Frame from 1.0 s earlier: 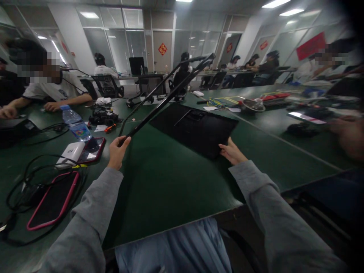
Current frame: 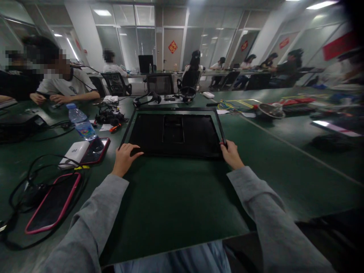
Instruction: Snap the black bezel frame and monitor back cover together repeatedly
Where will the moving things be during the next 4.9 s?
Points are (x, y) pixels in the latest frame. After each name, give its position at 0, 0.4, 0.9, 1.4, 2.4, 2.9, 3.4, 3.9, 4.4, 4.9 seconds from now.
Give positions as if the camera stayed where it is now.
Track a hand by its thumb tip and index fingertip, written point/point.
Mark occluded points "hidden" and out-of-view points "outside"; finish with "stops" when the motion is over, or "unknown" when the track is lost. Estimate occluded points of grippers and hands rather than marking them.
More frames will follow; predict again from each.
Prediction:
black monitor bezel frame: (173, 130) (175, 129) (174, 135) (173, 136) (172, 136) stops
left hand: (143, 152)/(140, 149) (146, 155)/(143, 152) (146, 155)/(140, 154) (141, 150)/(138, 155) (129, 147)/(126, 143) (129, 146)/(125, 144) (128, 146)/(124, 144) (142, 149)/(132, 134) (148, 153)/(143, 139) (147, 153)/(144, 141)
right hand: (220, 144)/(219, 142) (221, 144)/(221, 140) (220, 145)/(219, 141) (218, 144)/(218, 141) (217, 144)/(219, 139) (218, 144)/(219, 139) (224, 140)/(223, 139) (211, 144)/(222, 131) (201, 150)/(204, 136) (176, 160)/(183, 141)

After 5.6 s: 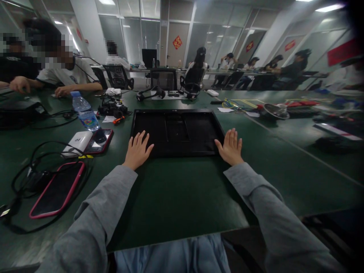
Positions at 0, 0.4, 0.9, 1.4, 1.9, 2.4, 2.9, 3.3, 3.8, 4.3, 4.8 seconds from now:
black monitor bezel frame: (177, 132) (177, 132) (178, 132) (179, 132) (179, 131) (177, 130) (176, 130) (176, 132) (176, 132) (176, 131) (170, 135)
black monitor back cover: (177, 133) (177, 133) (177, 133) (177, 133) (177, 133) (177, 133) (177, 133) (177, 133) (177, 133) (176, 132) (170, 135)
left hand: (153, 146)/(149, 134) (152, 146)/(149, 135) (152, 146)/(150, 137) (152, 146)/(151, 137) (151, 146)/(151, 138) (150, 148)/(149, 139) (150, 147)/(151, 138) (150, 146)/(151, 138) (150, 146)/(151, 138) (149, 145)/(151, 138) (142, 143)/(142, 138)
right hand: (216, 140)/(228, 129) (213, 142)/(222, 133) (191, 126)/(201, 118) (164, 111)/(171, 102) (142, 118)/(149, 111) (120, 134)/(122, 123) (146, 145)/(150, 128) (180, 140)/(189, 125) (212, 134)/(225, 124) (223, 138)/(225, 134) (209, 140)/(214, 131)

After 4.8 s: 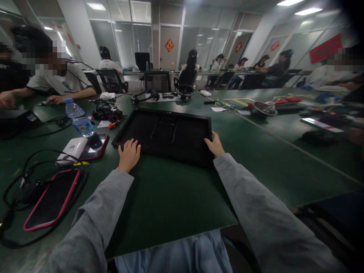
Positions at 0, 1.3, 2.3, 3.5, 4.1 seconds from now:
black monitor bezel frame: (166, 136) (241, 126) (243, 99) (171, 130) (182, 114)
black monitor back cover: (166, 136) (241, 127) stops
left hand: (138, 145)/(138, 140) (138, 145)/(136, 141) (139, 145)/(137, 140) (126, 142)/(127, 141) (131, 142)/(129, 138)
right hand: (204, 139)/(208, 130) (267, 145)/(285, 143) (250, 124)/(273, 110) (214, 138)/(214, 136) (225, 132)/(228, 127)

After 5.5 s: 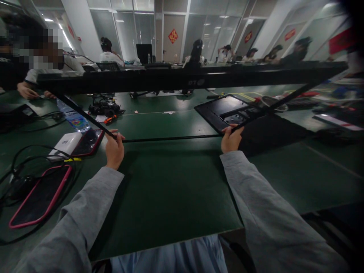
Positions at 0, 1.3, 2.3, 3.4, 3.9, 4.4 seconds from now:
black monitor bezel frame: (182, 108) (180, 109) (169, 124) (170, 130) (171, 134) (176, 132)
left hand: (119, 134)/(118, 131) (119, 134)/(119, 133) (122, 138)/(122, 138) (124, 141)/(123, 139) (128, 141)/(126, 135) (148, 154)/(144, 148)
right hand: (230, 127)/(230, 124) (228, 126)/(228, 126) (216, 132)/(217, 136) (216, 135)/(219, 130) (216, 137)/(217, 132) (221, 134)/(223, 132)

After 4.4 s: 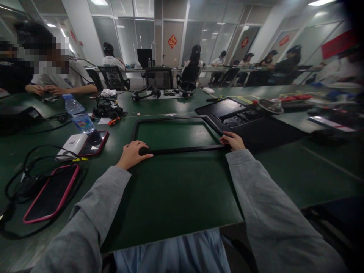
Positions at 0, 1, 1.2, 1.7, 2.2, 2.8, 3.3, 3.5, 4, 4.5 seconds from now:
black monitor bezel frame: (178, 133) (180, 130) (186, 121) (182, 101) (175, 98) (178, 120) (172, 123) (172, 128) stops
black monitor back cover: (243, 123) (243, 123) (243, 123) (245, 125) (211, 127) (172, 129) stops
left hand: (152, 154)/(148, 149) (146, 147)/(142, 145) (145, 144)/(142, 143) (142, 138)/(138, 139) (139, 137)/(134, 136) (147, 144)/(141, 142) (144, 149)/(141, 145) (144, 151)/(141, 146) (143, 152)/(141, 148) (127, 144)/(123, 141)
right hand: (221, 136)/(223, 134) (247, 137)/(253, 133) (257, 146)/(285, 145) (254, 150)/(275, 146) unknown

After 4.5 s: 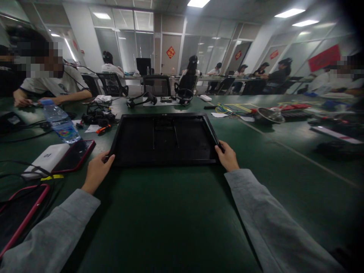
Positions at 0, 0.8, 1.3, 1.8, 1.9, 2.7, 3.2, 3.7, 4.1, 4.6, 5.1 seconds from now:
left hand: (114, 156)/(111, 152) (115, 157)/(110, 151) (116, 156)/(112, 148) (112, 160)/(107, 151) (114, 152)/(109, 142) (150, 133)/(147, 125) (142, 131)/(141, 124) (117, 133)/(105, 132) (120, 134)/(120, 136) (121, 133)/(123, 135) (122, 134)/(125, 135)
right hand: (215, 146)/(215, 141) (212, 148)/(213, 141) (214, 146)/(215, 140) (215, 150)/(216, 143) (212, 146)/(217, 138) (175, 134)/(181, 127) (175, 137)/(180, 130) (151, 148)/(159, 131) (167, 143)/(174, 128) (199, 138)/(209, 129) unknown

